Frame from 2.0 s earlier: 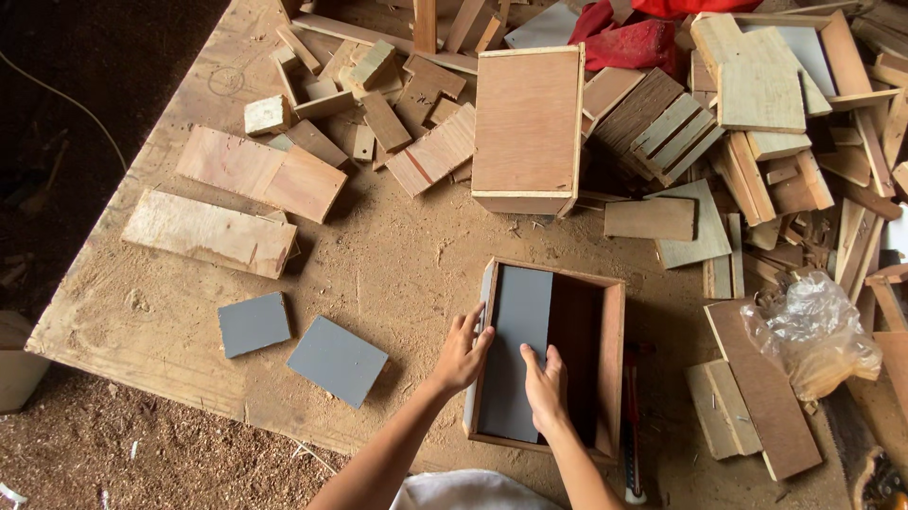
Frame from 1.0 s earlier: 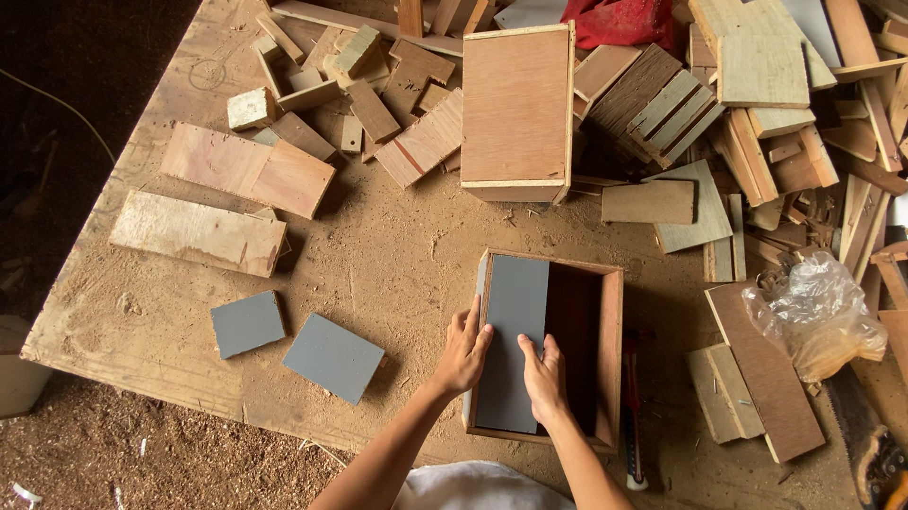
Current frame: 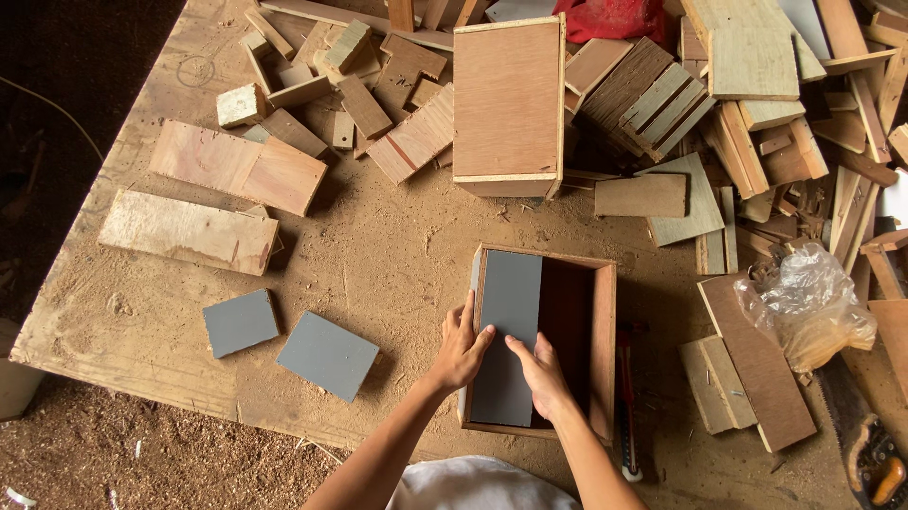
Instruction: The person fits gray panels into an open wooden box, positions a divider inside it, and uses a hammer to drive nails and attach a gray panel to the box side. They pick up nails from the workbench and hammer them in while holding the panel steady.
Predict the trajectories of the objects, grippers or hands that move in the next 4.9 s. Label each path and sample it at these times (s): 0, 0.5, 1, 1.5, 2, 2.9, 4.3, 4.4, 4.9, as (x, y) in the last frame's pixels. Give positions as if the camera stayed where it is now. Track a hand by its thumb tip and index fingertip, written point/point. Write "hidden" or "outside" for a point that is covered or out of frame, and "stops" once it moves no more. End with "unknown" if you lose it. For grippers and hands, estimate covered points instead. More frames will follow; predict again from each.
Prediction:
long gray panel: (506, 337) (506, 337) (506, 335) (505, 336) (503, 341) (504, 338) (557, 340) (569, 341) (645, 317)
medium gray panel with brown back: (328, 356) (328, 356) (328, 356) (328, 356) (328, 356) (328, 356) (306, 351) (319, 354) (367, 289)
left hand: (492, 328)/(469, 291) (489, 324)/(469, 288) (488, 324)/(469, 289) (486, 324)/(467, 289) (481, 328)/(466, 294) (479, 327)/(465, 295) (354, 373)/(286, 317) (362, 380)/(302, 310) (344, 293)/(404, 259)
right hand: (509, 339)/(509, 331) (509, 338)/(513, 332) (506, 335)/(510, 329) (514, 344)/(512, 337) (512, 355)/(513, 331) (511, 357)/(511, 332) (578, 351)/(573, 344) (593, 353)/(586, 349) (654, 325)/(654, 325)

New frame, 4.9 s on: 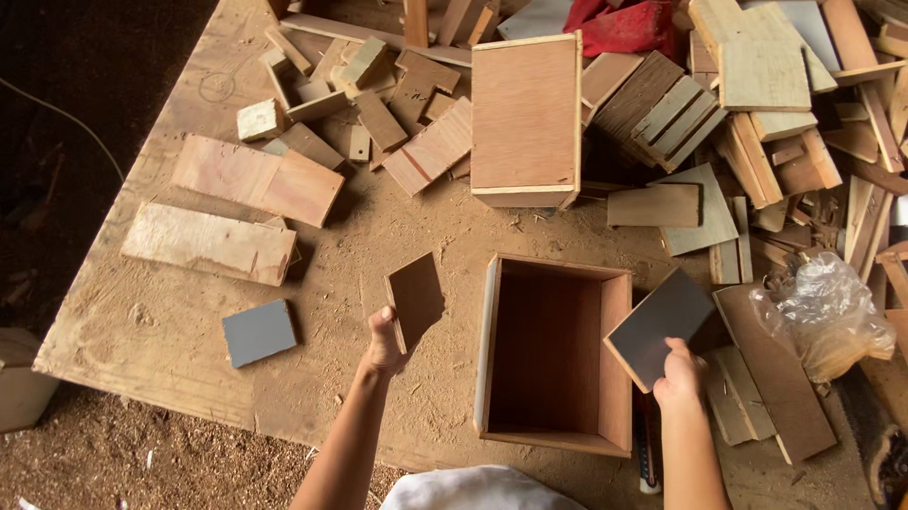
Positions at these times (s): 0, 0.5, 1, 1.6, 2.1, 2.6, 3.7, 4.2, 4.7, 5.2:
medium gray panel with brown back: (414, 300) (547, 314) (558, 311) (533, 300) (541, 300) (546, 293) (566, 299) (550, 304) (550, 295) (556, 304)
small gray panel: (258, 333) (258, 333) (258, 333) (258, 333) (258, 333) (258, 333) (258, 333) (258, 333) (258, 333) (281, 325)
left hand: (387, 305)/(434, 274) (556, 384)/(533, 272) (501, 290)/(489, 266) (514, 307)/(515, 290) (509, 306)/(511, 292) (506, 304)/(492, 260) (551, 384)/(536, 348) (494, 299)/(490, 289) (326, 344)/(305, 279) (295, 349)/(260, 293)
right hand: (669, 335)/(668, 335) (552, 329)/(552, 313) (564, 335)/(571, 320) (556, 315)/(545, 298) (568, 312)/(563, 298) (571, 304)/(572, 292) (543, 325)/(543, 340) (539, 324)/(551, 330) (540, 309)/(554, 317) (548, 315)/(562, 320)

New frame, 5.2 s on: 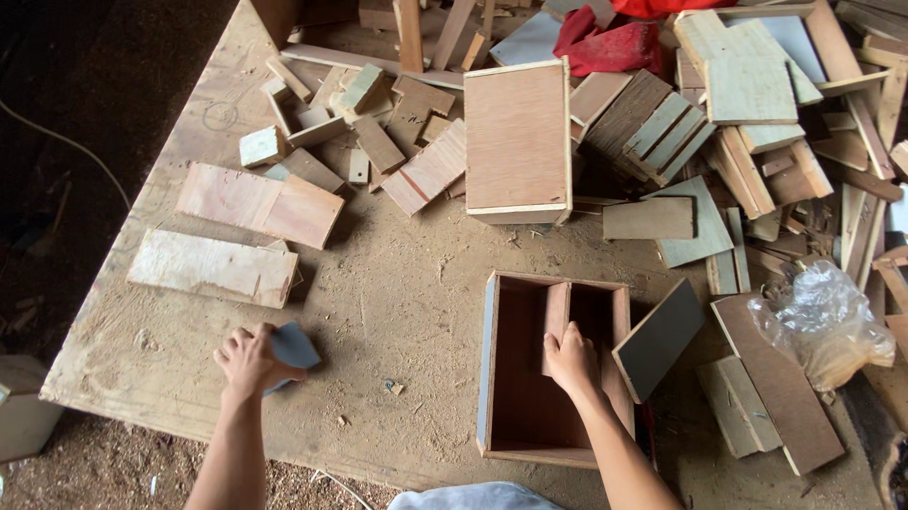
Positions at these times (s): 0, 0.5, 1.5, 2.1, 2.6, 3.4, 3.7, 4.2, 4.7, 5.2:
medium gray panel with brown back: (556, 323) (571, 332) (564, 318) (558, 315) (571, 319) (564, 315) (563, 315) (591, 316) (704, 381) (705, 361)
small gray panel: (289, 351) (548, 340) (539, 365) (535, 368) (541, 372) (540, 375) (540, 374) (550, 346) (629, 311) (698, 293)
left hand: (303, 374)/(268, 320) (531, 327)/(543, 318) (514, 361)/(532, 358) (524, 364)/(535, 361) (522, 370)/(526, 369) (521, 381)/(522, 377) (518, 378)/(524, 369) (541, 359)/(533, 358) (641, 318)/(637, 319) (654, 350)/(624, 308)
right hand: (549, 334)/(564, 338) (578, 337)/(581, 346) (565, 335)/(571, 343) (558, 343)/(567, 336) (563, 343)/(574, 363) (559, 339)/(570, 355) (558, 338)/(570, 357) (603, 337)/(612, 357) (727, 401)/(728, 394) (673, 362)/(675, 357)

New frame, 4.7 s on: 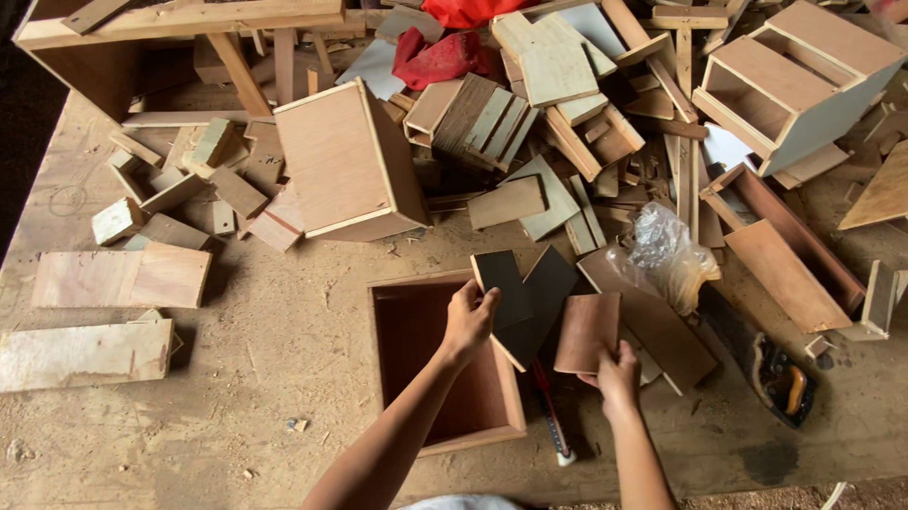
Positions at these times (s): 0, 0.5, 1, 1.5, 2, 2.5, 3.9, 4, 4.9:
long gray panel: (536, 309) (536, 315) (502, 312) (435, 343) (434, 335) (437, 333) (322, 366) stops
small gray panel: (501, 288) (557, 255) stops
open wooden box with gray side: (444, 363) (444, 363) (444, 363) (444, 363) (444, 363) (444, 363) (430, 292) (429, 287) (450, 306)
red claw hammer: (549, 404) (549, 404) (546, 389) (543, 374) (541, 357) (523, 298) (534, 297) (531, 292) (575, 420)
left hand: (495, 291)/(497, 293) (524, 317)/(491, 286) (505, 372)/(496, 354) (438, 395)/(425, 389) (440, 395)/(425, 387) (440, 380)/(434, 376) (308, 295)/(306, 269) (337, 274)/(325, 240) (473, 389)/(451, 369)
right hand: (601, 344)/(604, 338) (556, 323)/(561, 318) (512, 327)/(506, 321) (537, 366)/(548, 342) (544, 367)/(545, 361) (498, 297)/(514, 308) (507, 305)/(518, 304) (497, 297)/(512, 302) (557, 415)/(567, 435)

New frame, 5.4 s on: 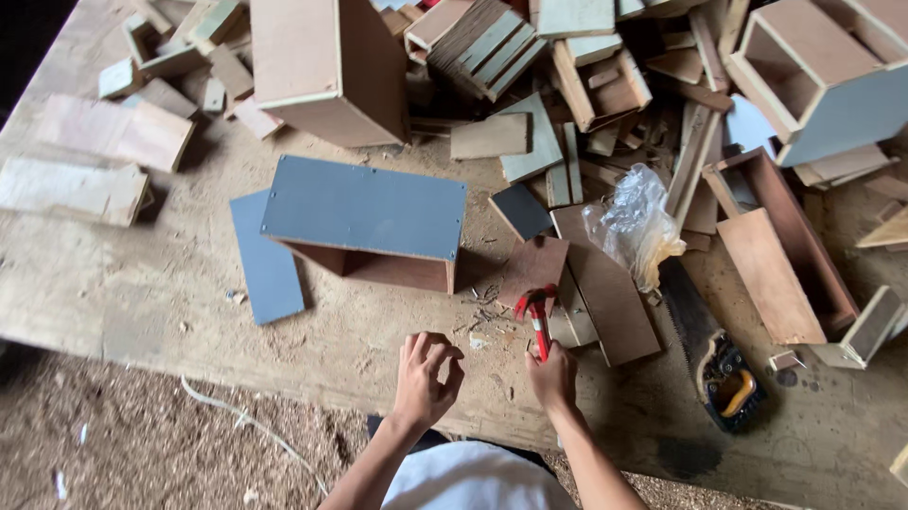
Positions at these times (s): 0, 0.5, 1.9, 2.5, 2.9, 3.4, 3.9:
red claw hammer: (542, 340) (534, 331) (576, 298) (529, 315) (528, 345) stops
clear plastic bag of nails: (634, 225) (634, 225) (634, 225) (634, 225) (634, 225) (614, 243) (616, 248)
left hand: (453, 363)/(458, 354) (439, 370)/(441, 361) (475, 325)/(479, 316) (501, 322)/(479, 287) (523, 347)/(507, 309) (617, 278)/(610, 258) (597, 234)/(591, 207)
right hand: (529, 355)/(537, 355) (523, 349)/(530, 348) (561, 302)/(570, 306) (520, 321)/(526, 324) (518, 354)/(533, 356) (576, 289)/(573, 298) (643, 301)/(630, 294)

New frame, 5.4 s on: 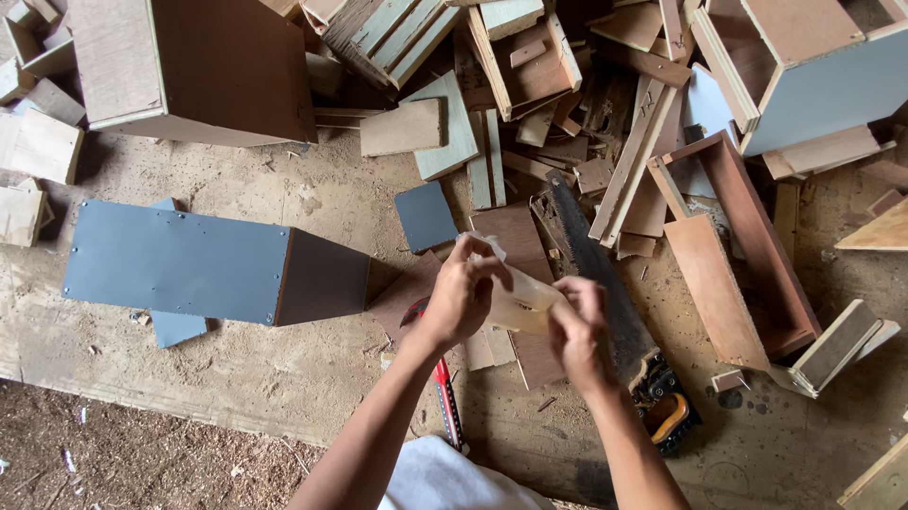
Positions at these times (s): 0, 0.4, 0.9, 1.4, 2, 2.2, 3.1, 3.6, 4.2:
red claw hammer: (441, 375) (441, 375) (441, 375) (441, 375) (441, 375) (441, 375) (447, 350) (436, 329) (477, 355)
clear plastic bag of nails: (514, 288) (513, 289) (521, 295) (518, 288) (624, 346) (628, 377) (608, 378) stops
left hand: (481, 278)/(509, 278) (475, 304)/(508, 267) (500, 325)/(528, 254) (544, 346)/(569, 311) (469, 357)/(476, 340) (414, 344)/(415, 337) (366, 347)/(369, 347) (392, 349)/(391, 329) (401, 334)/(392, 334)
right hand: (550, 305)/(546, 296) (530, 353)/(544, 284) (554, 351)/(568, 321) (551, 312)/(554, 312) (645, 372)/(654, 356) (631, 406)/(682, 376) (440, 364)/(446, 341) (415, 343)/(435, 334) (451, 357)/(466, 361)

